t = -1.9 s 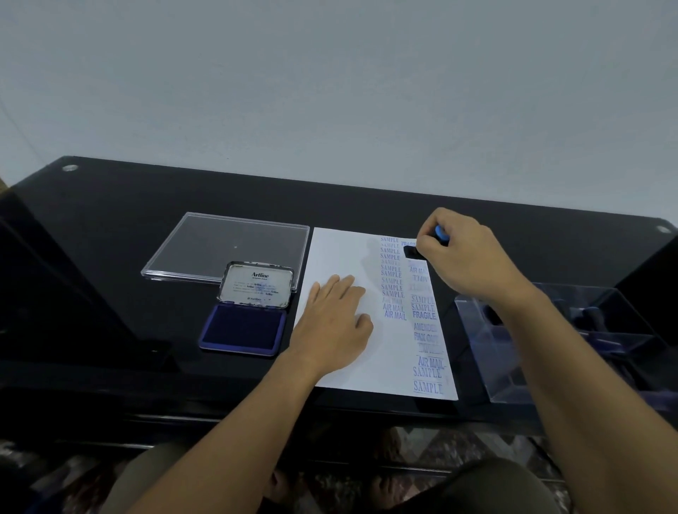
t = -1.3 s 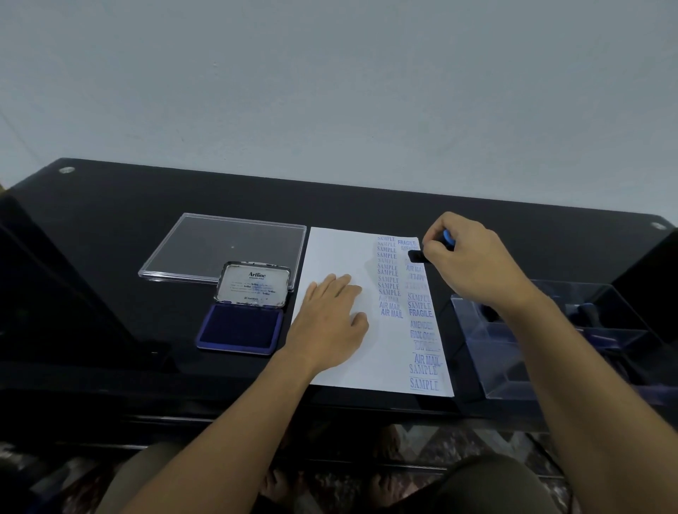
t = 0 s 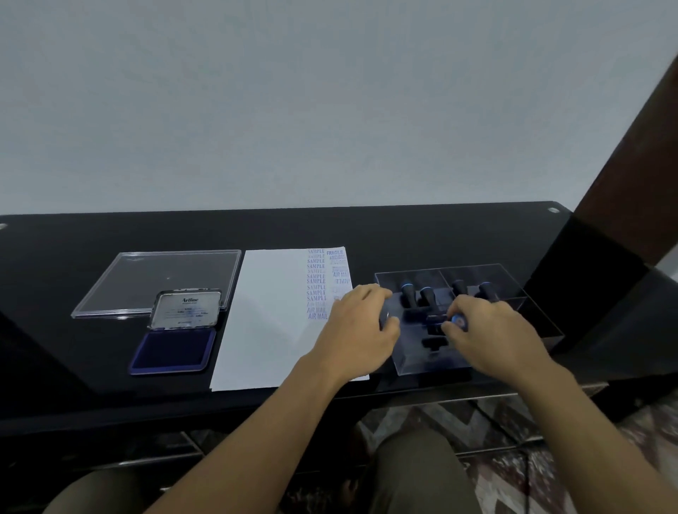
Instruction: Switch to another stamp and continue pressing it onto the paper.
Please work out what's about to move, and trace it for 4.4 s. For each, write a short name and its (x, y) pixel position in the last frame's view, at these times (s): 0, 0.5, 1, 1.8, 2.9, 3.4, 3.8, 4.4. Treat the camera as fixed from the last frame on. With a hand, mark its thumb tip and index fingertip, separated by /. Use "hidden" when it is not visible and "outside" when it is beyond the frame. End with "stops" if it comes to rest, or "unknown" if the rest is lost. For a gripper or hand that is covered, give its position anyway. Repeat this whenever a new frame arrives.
black rubber stamp with blue-tipped handle: (445, 324) (439, 327) (444, 342) (444, 342) (444, 342) hidden hidden hidden
black rubber stamp with blue-tipped handle: (409, 298) (409, 298) (409, 298) (408, 303) (394, 262) (263, 289) (193, 309) (149, 328)
left hand: (394, 313)/(392, 289) (394, 317)/(392, 293) (391, 312)/(388, 289) (388, 287)/(385, 273) (319, 279)/(315, 256) (199, 296)/(199, 271) (125, 320)/(121, 296) (113, 347)/(109, 323)
right hand: (444, 319)/(450, 319) (443, 333)/(452, 322) (445, 298)/(452, 310) (407, 288)/(419, 285) (395, 251)/(407, 261) (266, 275)/(279, 282) (194, 293)/(209, 302) (139, 317)/(149, 326)

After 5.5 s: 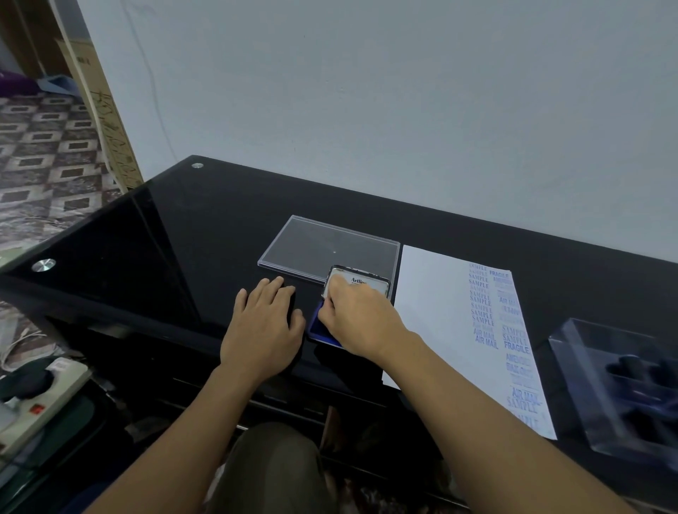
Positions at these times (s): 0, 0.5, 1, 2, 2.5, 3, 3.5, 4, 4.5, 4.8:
black rubber stamp with blue-tipped handle: (332, 315) (331, 314) (331, 313) (425, 291) (504, 316) (499, 336) (493, 338) stops
left hand: (295, 309)/(290, 285) (295, 308)/(290, 284) (296, 308)/(291, 283) (356, 281)/(355, 258) (441, 302)/(438, 279) (459, 323)/(454, 300) (457, 327)/(453, 305) (453, 335)/(450, 316) stops
right hand: (325, 295)/(336, 301) (325, 297)/(337, 303) (324, 298)/(337, 302) (428, 273)/(428, 280) (509, 298)/(514, 312) (498, 316)/(506, 334) (492, 319)/(499, 336) (492, 326)/(508, 342) (489, 324)/(499, 337) (489, 323)/(500, 335)

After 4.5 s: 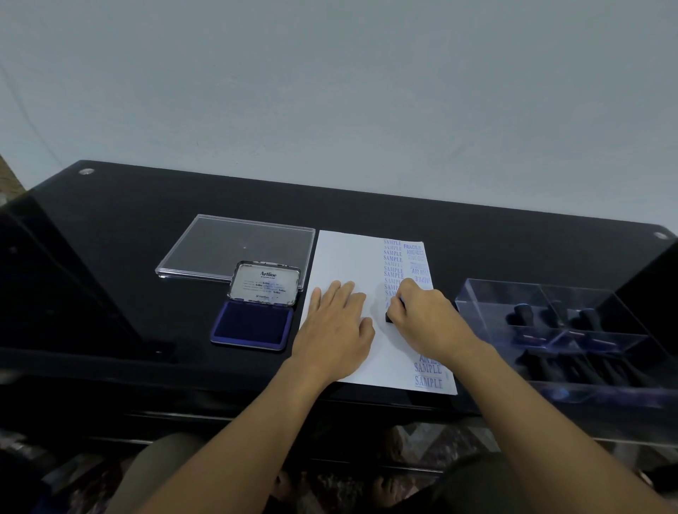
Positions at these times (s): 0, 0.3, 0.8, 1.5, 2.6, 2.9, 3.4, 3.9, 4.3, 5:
black rubber stamp with blue-tipped handle: (395, 311) (395, 311) (395, 311) (418, 272) (354, 277) (281, 288) (234, 302) (227, 313) stops
left hand: (363, 313)/(362, 290) (363, 313)/(362, 290) (363, 313)/(362, 290) (357, 311)/(362, 285) (302, 281)/(305, 265) (214, 288)/(211, 265) (186, 309)/(177, 287) stops
right hand: (395, 297)/(405, 307) (394, 296)/(405, 306) (394, 296)/(404, 307) (419, 252)/(425, 266) (354, 260)/(357, 270) (278, 271)/(288, 281) (220, 292)/(232, 298) (219, 297)/(231, 300) (220, 302)/(231, 303) (221, 296)/(230, 300)

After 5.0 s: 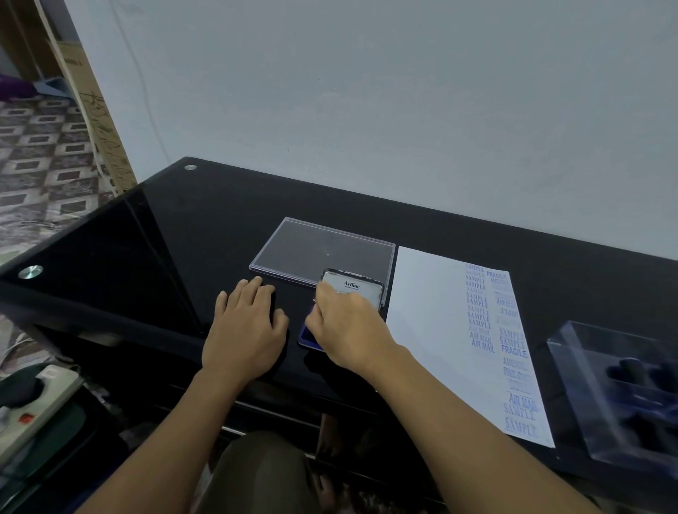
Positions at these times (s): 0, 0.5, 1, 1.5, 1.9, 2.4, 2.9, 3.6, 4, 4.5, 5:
black rubber stamp with blue-tipped handle: (318, 320) (318, 319) (318, 320) (319, 320) (342, 304) (468, 320) (509, 340) (491, 350) (487, 353) stops
left hand: (277, 311)/(271, 288) (276, 310)/(270, 288) (277, 310)/(270, 289) (276, 311)/(270, 289) (275, 308)/(269, 286) (378, 291)/(378, 271) (455, 327)/(452, 297) (452, 349)/(450, 323) stops
right hand: (315, 301)/(322, 307) (315, 300)/(321, 305) (315, 302)/(321, 306) (315, 307)/(323, 311) (345, 282)/(353, 300) (473, 301)/(469, 311) (510, 320)/(526, 340) (490, 329)/(501, 348) (488, 334)/(498, 352) stops

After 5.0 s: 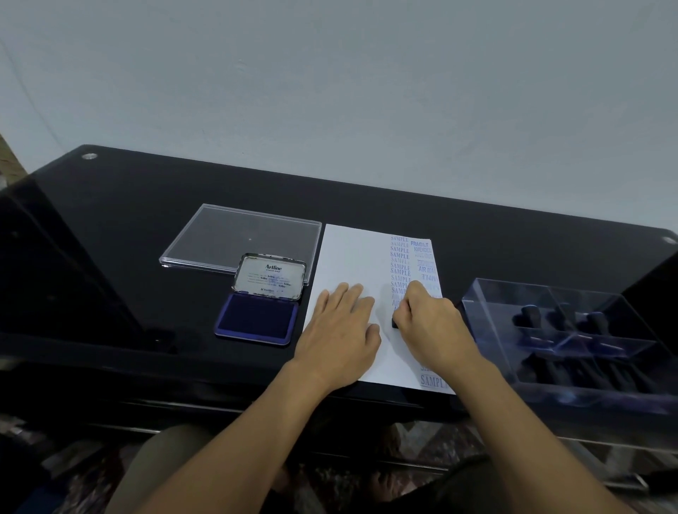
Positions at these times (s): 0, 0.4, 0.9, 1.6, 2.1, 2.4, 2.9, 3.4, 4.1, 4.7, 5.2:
black rubber stamp with blue-tipped handle: (400, 318) (401, 319) (401, 318) (401, 318) (447, 283) (447, 286) (441, 286) (344, 289) (269, 306) (262, 312) (259, 312)
left hand: (371, 320)/(371, 293) (372, 319)/(371, 294) (371, 319)/(371, 295) (371, 320)/(372, 294) (371, 318)/(373, 291) (372, 318)/(372, 290) (369, 299)/(368, 273) (246, 270)/(245, 246) (204, 301)/(201, 282) stops
right hand: (405, 300)/(413, 312) (407, 301)/(413, 312) (404, 299)/(411, 308) (405, 299)/(413, 310) (456, 263)/(454, 271) (456, 266)/(459, 274) (446, 272)/(444, 282) (348, 278)/(347, 281) (261, 298)/(270, 298) (252, 306)/(260, 303) (251, 305)/(257, 300)

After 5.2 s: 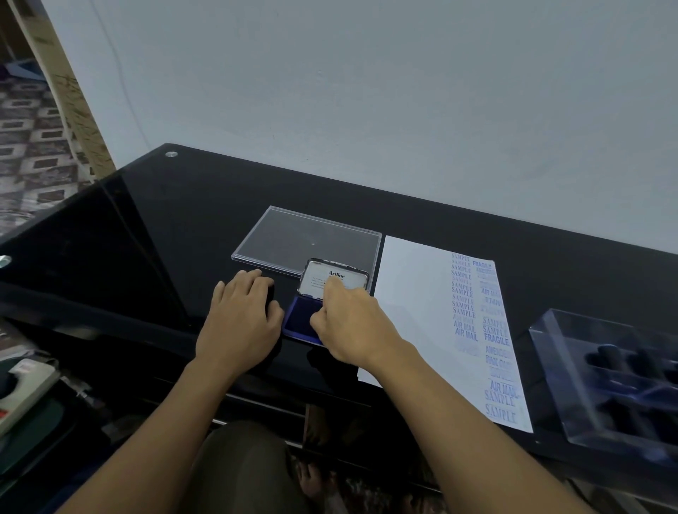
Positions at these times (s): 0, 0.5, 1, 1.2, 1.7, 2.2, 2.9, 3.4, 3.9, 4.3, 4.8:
black rubber stamp with blue-tipped handle: (325, 318) (317, 309) (308, 310) (308, 309) (307, 310) (309, 309) (333, 298) (477, 311) (484, 347) (475, 348) (469, 349)
left hand: (272, 302)/(269, 282) (271, 300)/(269, 281) (270, 301)/(268, 281) (269, 303)/(268, 283) (270, 302)/(268, 282) (270, 302)/(267, 282) (275, 287)/(274, 269) (385, 281)/(387, 261) (433, 329)/(435, 300) (434, 336)/(434, 308) (433, 339)/(434, 313)
right hand: (318, 309)/(325, 306) (312, 298)/(319, 301) (304, 299)/(310, 300) (305, 299)/(312, 300) (306, 299)/(312, 297) (310, 299)/(314, 301) (327, 287)/(335, 294) (481, 294)/(502, 312) (483, 330)/(494, 345) (474, 332)/(483, 344) (469, 334)/(480, 345)

